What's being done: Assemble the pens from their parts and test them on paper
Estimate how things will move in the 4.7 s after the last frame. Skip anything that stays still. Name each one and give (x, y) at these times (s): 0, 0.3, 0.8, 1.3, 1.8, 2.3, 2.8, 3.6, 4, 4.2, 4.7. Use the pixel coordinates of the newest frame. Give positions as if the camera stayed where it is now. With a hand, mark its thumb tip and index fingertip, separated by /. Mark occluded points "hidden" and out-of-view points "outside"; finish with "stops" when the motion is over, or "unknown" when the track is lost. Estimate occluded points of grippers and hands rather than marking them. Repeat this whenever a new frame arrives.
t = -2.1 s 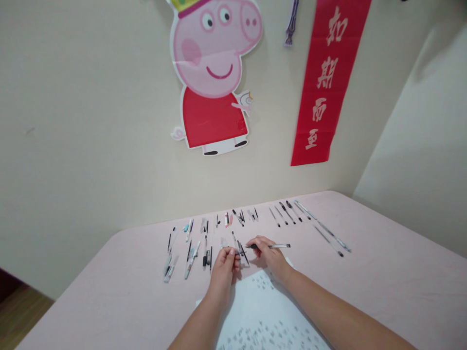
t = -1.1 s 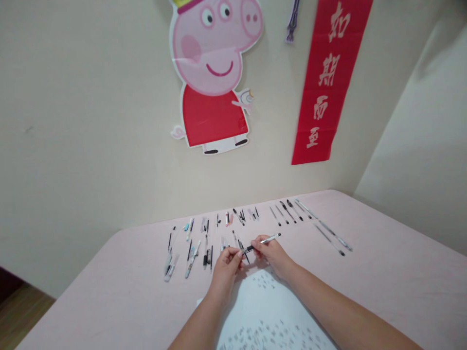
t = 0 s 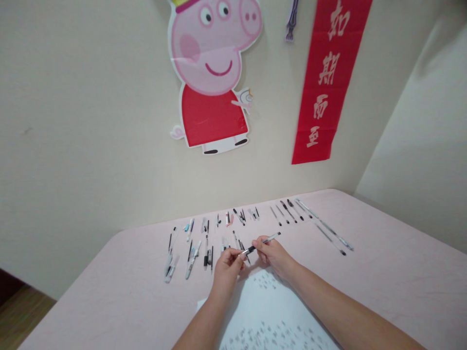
clear pen with black grip: (261, 243) (255, 240) (250, 248) (266, 244) (320, 237) (316, 233) stops
translucent gray pen barrel: (251, 214) (251, 214) (251, 214) (251, 214) (251, 214) (251, 214) (251, 214) (252, 214) (256, 218) (260, 224) (257, 232)
left hand: (246, 254)/(243, 257) (239, 248)/(238, 254) (231, 245)/(230, 251) (235, 245)/(231, 244) (237, 247)/(234, 246) (237, 248)/(235, 246) (239, 250)/(236, 251) stops
right hand: (252, 241)/(260, 250) (262, 229)/(260, 236) (252, 249)/(248, 250) (276, 249)/(274, 252) (330, 248)/(327, 249) (325, 243)/(323, 244) (283, 238)/(283, 242) (258, 224)/(250, 218) (260, 232)/(257, 226) (265, 236)/(263, 237) (261, 238)/(256, 230)

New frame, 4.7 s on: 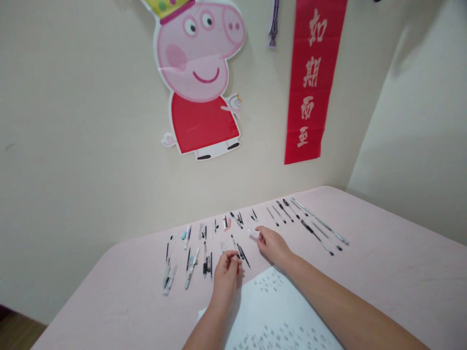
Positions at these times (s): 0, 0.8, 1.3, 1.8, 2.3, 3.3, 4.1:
translucent gray pen barrel: (255, 234) (230, 256) (230, 257) (229, 256) (226, 256) (225, 253) (230, 256)
right hand: (259, 240)/(254, 232) (258, 233)/(252, 228) (248, 225)/(248, 221) (250, 235)/(249, 237) (249, 238)/(248, 242) (237, 252)/(242, 252) (258, 227)/(254, 219)

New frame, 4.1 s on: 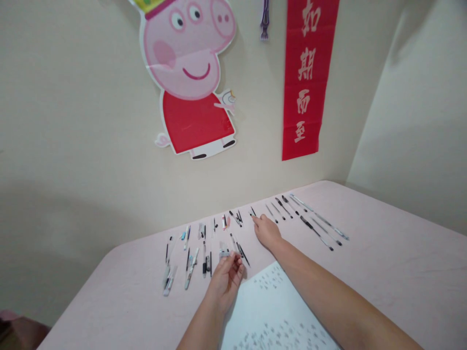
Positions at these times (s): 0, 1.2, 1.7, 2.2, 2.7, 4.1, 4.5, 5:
thin black ink refill: (254, 212) (251, 231) stops
right hand: (257, 225)/(253, 217) (257, 247)/(246, 238) (253, 243)/(246, 243) (254, 241)/(247, 242) (254, 244)/(252, 249) (240, 253)/(242, 252) (239, 255)/(243, 253) (249, 237)/(250, 244)

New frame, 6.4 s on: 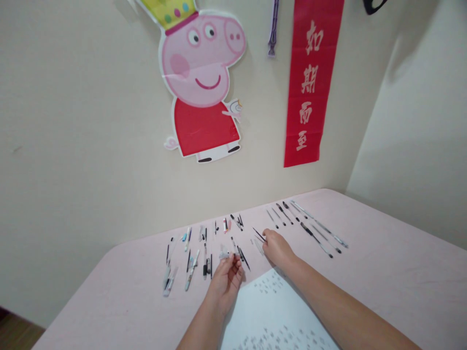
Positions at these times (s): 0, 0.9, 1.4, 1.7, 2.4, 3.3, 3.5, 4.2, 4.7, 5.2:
translucent gray pen barrel: (227, 257) (226, 255) (226, 255) (226, 256) (225, 255) (225, 255) (225, 255) (221, 255) stops
thin black ink refill: (260, 235) (249, 243) (243, 250) (240, 250) (238, 250) (240, 251) (240, 251) (237, 249) (232, 248) (233, 249)
left hand: (233, 257)/(233, 257) (232, 255)/(233, 254) (232, 255)/(233, 254) (232, 255)/(232, 255) (232, 255)/(232, 255) (231, 256)/(231, 255) (231, 256)/(231, 255) (228, 254)/(228, 254) stops
right hand: (269, 243)/(262, 238) (242, 247)/(242, 247) (240, 254)/(236, 245) (240, 253)/(241, 252) (239, 251)/(242, 252) (255, 247)/(247, 244) (253, 246)/(249, 252) (252, 245)/(249, 247) stops

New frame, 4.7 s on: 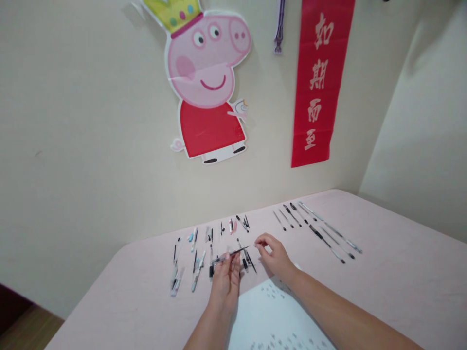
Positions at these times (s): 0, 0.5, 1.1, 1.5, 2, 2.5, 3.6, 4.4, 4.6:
frosted pen grip section: hidden hidden hidden hidden (265, 244) (263, 242) (258, 243) (256, 243) (254, 244)
right hand: (258, 245)/(256, 247) (258, 246)/(255, 248) (254, 250)/(252, 250) (253, 251)/(250, 248) (265, 248)/(264, 241) (263, 239)/(260, 232) (257, 240)/(260, 238) (253, 244)/(257, 241) (253, 243)/(257, 241)

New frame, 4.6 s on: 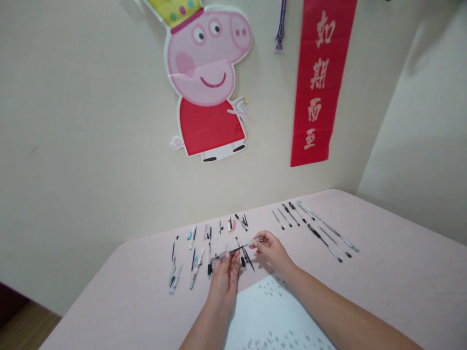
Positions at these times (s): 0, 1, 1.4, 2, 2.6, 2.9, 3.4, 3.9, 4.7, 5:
frosted pen grip section: (252, 242) (244, 247) stops
right hand: (252, 242)/(255, 240) (248, 247)/(247, 244) (247, 249)/(247, 246) (248, 246)/(251, 249) (252, 241)/(256, 256) (250, 245)/(255, 254) (250, 245)/(254, 254) (251, 245)/(254, 253) (251, 245)/(256, 256) (250, 246)/(253, 253)

